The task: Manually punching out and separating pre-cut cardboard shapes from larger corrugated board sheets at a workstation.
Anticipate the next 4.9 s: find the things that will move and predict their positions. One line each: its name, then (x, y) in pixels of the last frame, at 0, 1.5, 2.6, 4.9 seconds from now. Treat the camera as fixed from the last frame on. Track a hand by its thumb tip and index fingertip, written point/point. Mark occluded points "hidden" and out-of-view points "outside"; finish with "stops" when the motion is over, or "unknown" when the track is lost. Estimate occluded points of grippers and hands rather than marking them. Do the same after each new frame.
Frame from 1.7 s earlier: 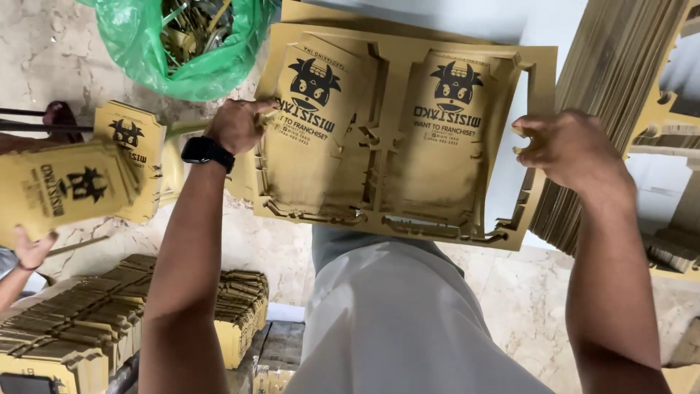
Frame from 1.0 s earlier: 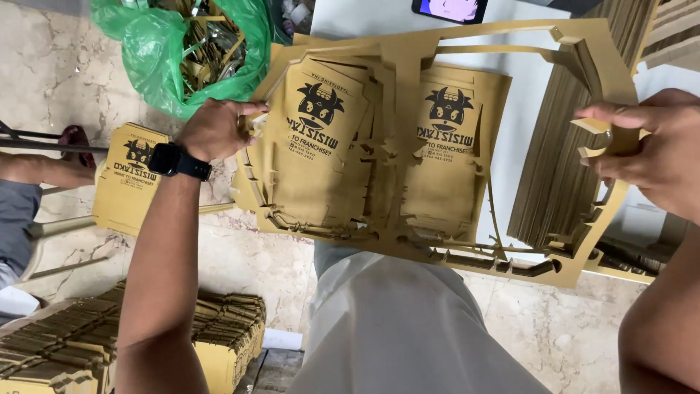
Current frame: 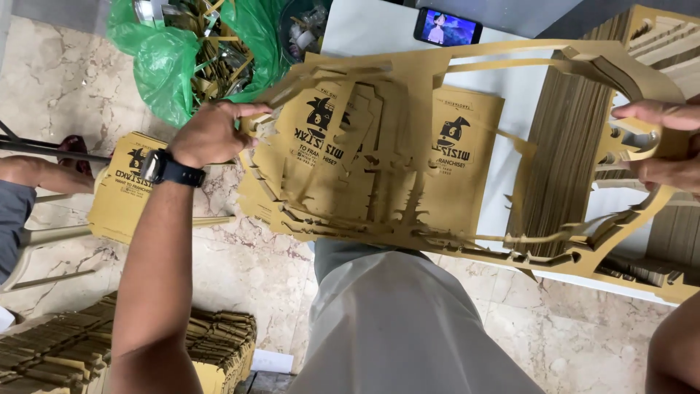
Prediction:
bunch of brown cardboard offcut frames: (418, 159) (426, 150) (500, 154) (696, 155)
left hand: (255, 144)/(270, 115) (218, 144)/(264, 112) (328, 16)/(345, 16) unknown
right hand: (633, 150)/(620, 117) (615, 185)/(604, 145) (699, 309)/outside (654, 279)/(677, 277)

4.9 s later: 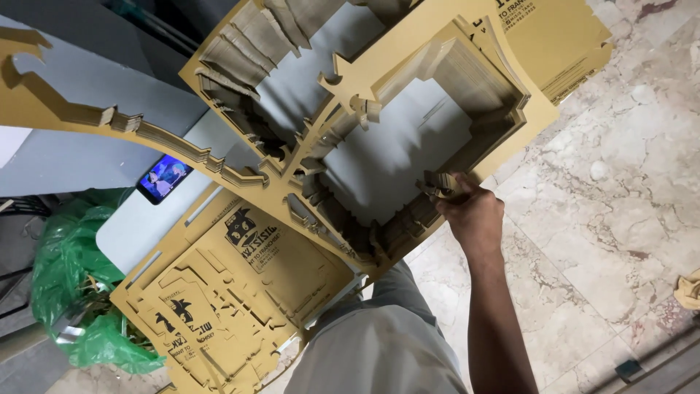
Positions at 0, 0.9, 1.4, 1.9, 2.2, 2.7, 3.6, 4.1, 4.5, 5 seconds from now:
bunch of brown cardboard offcut frames: (350, 93) (357, 99) (364, 104) (365, 106) (366, 106) (366, 108) (366, 100) (359, 101) (352, 99) (352, 99)
right hand: (439, 200)/(454, 174) (438, 202)/(454, 178) (438, 205)/(455, 180) (439, 206)/(454, 180) (429, 209)/(459, 182) (434, 206)/(456, 180) (432, 198)/(458, 182) (425, 208)/(473, 169) (366, 194)/(365, 178) (281, 151)/(276, 126)

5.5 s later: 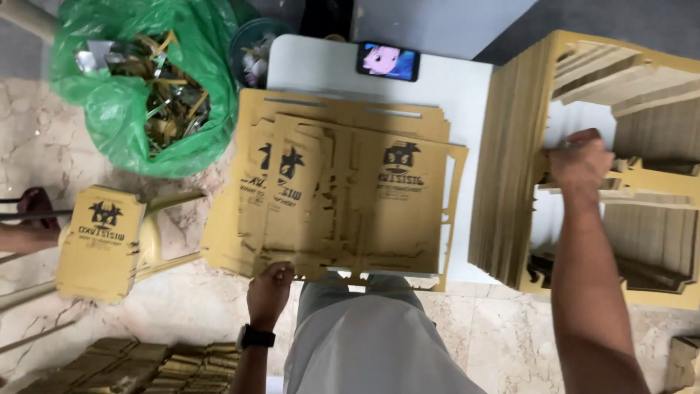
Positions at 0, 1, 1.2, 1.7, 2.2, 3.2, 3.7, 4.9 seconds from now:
thin brown cardboard offcut frame: (355, 202) (353, 203) (355, 206) (358, 205) (350, 194) (344, 187) (346, 190) (339, 187)
left hand: (290, 270)/(291, 266) (283, 196)/(271, 195) (279, 198)/(273, 194) (310, 229)/(313, 218) (254, 193)/(259, 186) (238, 165)/(225, 150) (252, 186)/(259, 157) (237, 194)/(259, 172)
right hand: (551, 154)/(566, 145) (443, 230)/(458, 226) (449, 236)/(459, 234) (443, 276)/(458, 280) (468, 288)/(473, 282) (440, 242)/(447, 240) (435, 266)/(443, 259) (426, 207)/(426, 183)

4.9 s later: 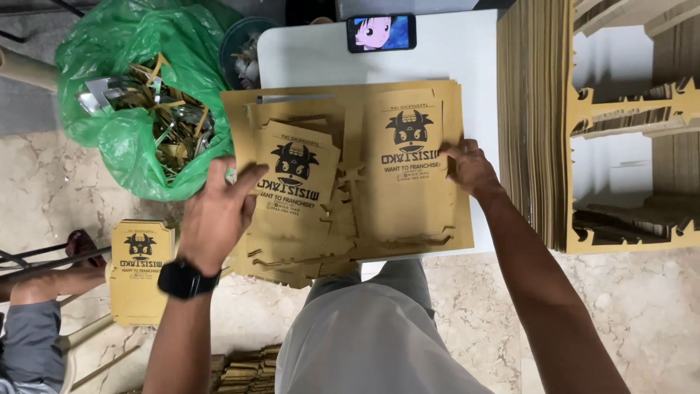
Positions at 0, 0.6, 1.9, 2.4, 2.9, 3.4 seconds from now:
thin brown cardboard offcut frame: (352, 175) (368, 180) (363, 199) (410, 185) (382, 198) (378, 185)
left hand: (249, 203)/(265, 177) (298, 236)/(325, 216) (160, 247)/(191, 210) (132, 225)/(145, 191) (139, 218)/(161, 186) (123, 214)/(155, 189)
right hand: (448, 178)/(443, 153) (435, 202)/(433, 153) (501, 235)/(499, 208) (598, 242)/(622, 214) (578, 256)/(584, 217) (550, 257)/(555, 222)

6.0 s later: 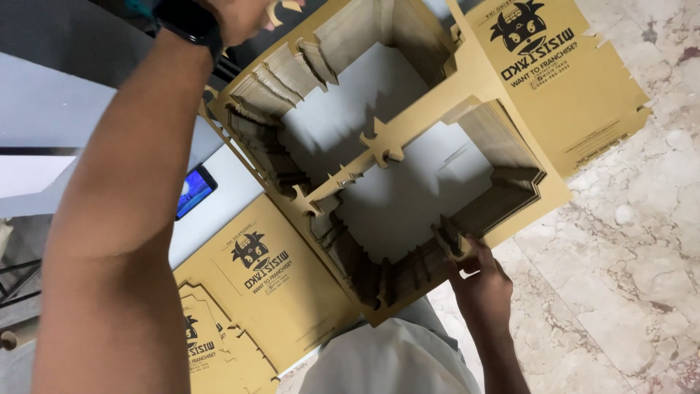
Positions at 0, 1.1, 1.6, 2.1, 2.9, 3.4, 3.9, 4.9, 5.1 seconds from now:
bunch of printed cardboard box cutouts: (213, 345) (213, 345) (213, 345) (213, 345) (213, 345) (213, 345) (213, 345) (216, 348) (227, 336)
left hand: (254, 22)/outside (278, 54)/(316, 47) (288, 50)/(316, 46) (280, 50)/(273, 40) (235, 127)/(242, 138) (238, 134)/(230, 144) (236, 259)/(240, 253) outside outside
right hand: (447, 262)/(466, 236) (444, 262)/(468, 236) (442, 263)/(470, 241) (443, 263)/(471, 243) (442, 260)/(469, 240) (439, 260)/(472, 241) (434, 265)/(468, 222) (286, 350)/(272, 332) (286, 358)/(287, 330)

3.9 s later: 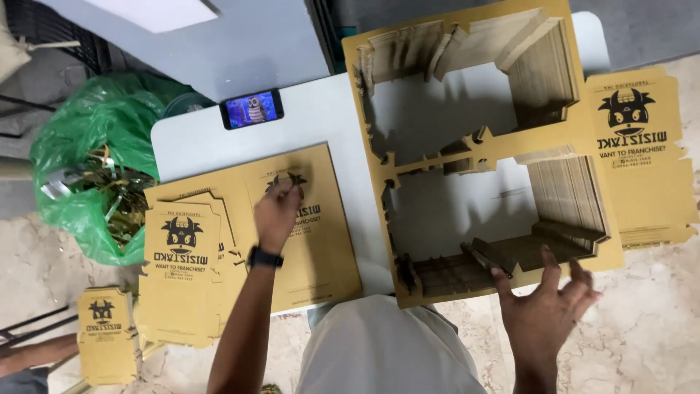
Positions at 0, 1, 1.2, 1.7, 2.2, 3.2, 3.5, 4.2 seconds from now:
bunch of printed cardboard box cutouts: (186, 268) (153, 290) (160, 284) (175, 282) (93, 325) outside outside hidden
left hand: (294, 189)/(295, 186) (143, 325)/(120, 334) (154, 308)/(136, 308) (206, 334)/(197, 327) (147, 346)/(159, 339) (369, 303)/(351, 275) (362, 329)/(339, 305) (271, 343)/(267, 333)
right hand: (495, 274)/(547, 251) (305, 293)/(301, 271) (279, 303)/(289, 278) (260, 298)/(279, 287) (225, 299)/(237, 267) outside outside unknown

